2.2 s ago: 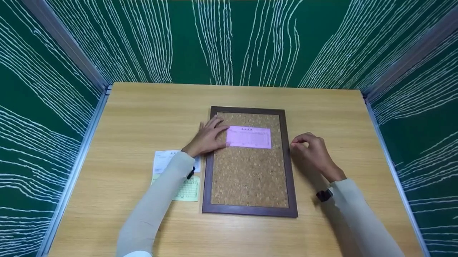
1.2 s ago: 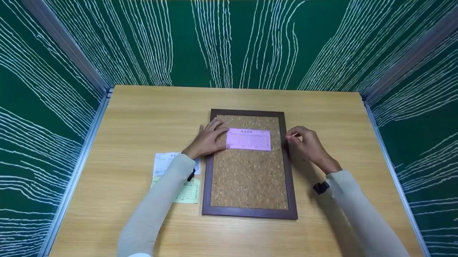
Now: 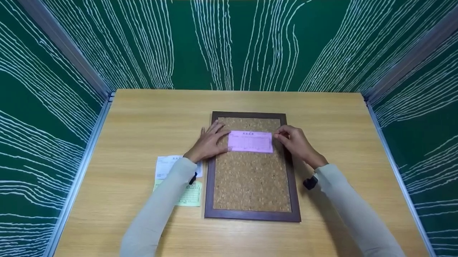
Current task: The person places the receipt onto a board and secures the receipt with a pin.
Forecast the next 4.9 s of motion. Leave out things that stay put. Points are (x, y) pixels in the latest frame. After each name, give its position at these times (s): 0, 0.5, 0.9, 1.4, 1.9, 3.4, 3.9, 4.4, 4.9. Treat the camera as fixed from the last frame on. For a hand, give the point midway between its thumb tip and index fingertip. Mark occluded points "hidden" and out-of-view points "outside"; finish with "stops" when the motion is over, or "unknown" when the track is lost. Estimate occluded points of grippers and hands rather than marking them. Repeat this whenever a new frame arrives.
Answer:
red push pin: (276, 136) (269, 136) (265, 136) (261, 135) (256, 134) (251, 133) stops
right hand: (283, 134) (277, 135) (273, 135) (269, 133) (263, 131) (261, 131) (262, 132) stops

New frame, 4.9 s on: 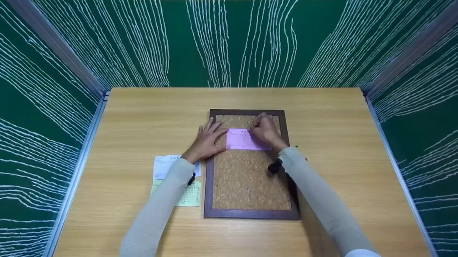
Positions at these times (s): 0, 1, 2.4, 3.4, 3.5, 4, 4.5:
right hand: (264, 128) (257, 127) (258, 128) (259, 129) (258, 129) (266, 125) (276, 124)

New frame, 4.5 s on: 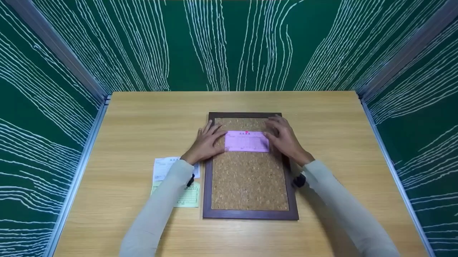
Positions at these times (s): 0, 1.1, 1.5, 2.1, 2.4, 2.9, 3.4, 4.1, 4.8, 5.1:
left hand: (237, 138) (237, 138) (237, 139) (237, 139) (237, 138) (237, 139) (236, 139) (223, 138) (213, 143) (209, 147)
right hand: (273, 126) (286, 134) (287, 136) (290, 138) stops

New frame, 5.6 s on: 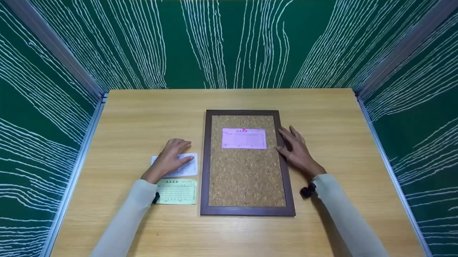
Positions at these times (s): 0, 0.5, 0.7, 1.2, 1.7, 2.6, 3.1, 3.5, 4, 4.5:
left hand: (201, 148) (196, 152) (194, 152) (186, 152) (177, 154) (164, 157) stops

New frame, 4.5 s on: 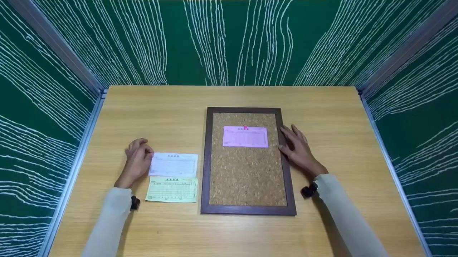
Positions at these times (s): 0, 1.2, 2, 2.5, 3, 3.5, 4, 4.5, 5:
white paper receipt: (174, 165) (178, 149) (180, 140) (185, 133) (186, 130) (190, 131) (193, 133) (198, 135) (203, 135)
left hand: (161, 153) (162, 142) (165, 138) (168, 135) (169, 135) (171, 133) (175, 132) (179, 133) (183, 133)

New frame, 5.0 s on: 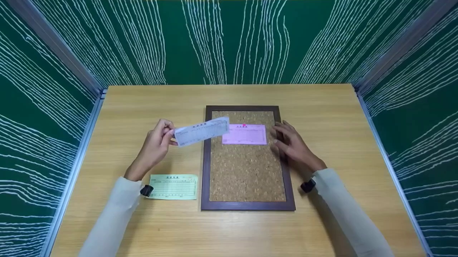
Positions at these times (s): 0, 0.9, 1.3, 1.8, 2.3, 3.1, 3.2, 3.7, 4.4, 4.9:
white paper receipt: (202, 131) (215, 134) (221, 136) (229, 139) (240, 141) (249, 145) (249, 145) (248, 148) (247, 150) (246, 151)
left hand: (183, 130) (196, 130) (202, 131) (211, 131) (220, 134) (231, 133) stops
right hand: (283, 132) (264, 136) (258, 138) (262, 144) (274, 148) (281, 154) (280, 156) (279, 158) (278, 161) (276, 162)

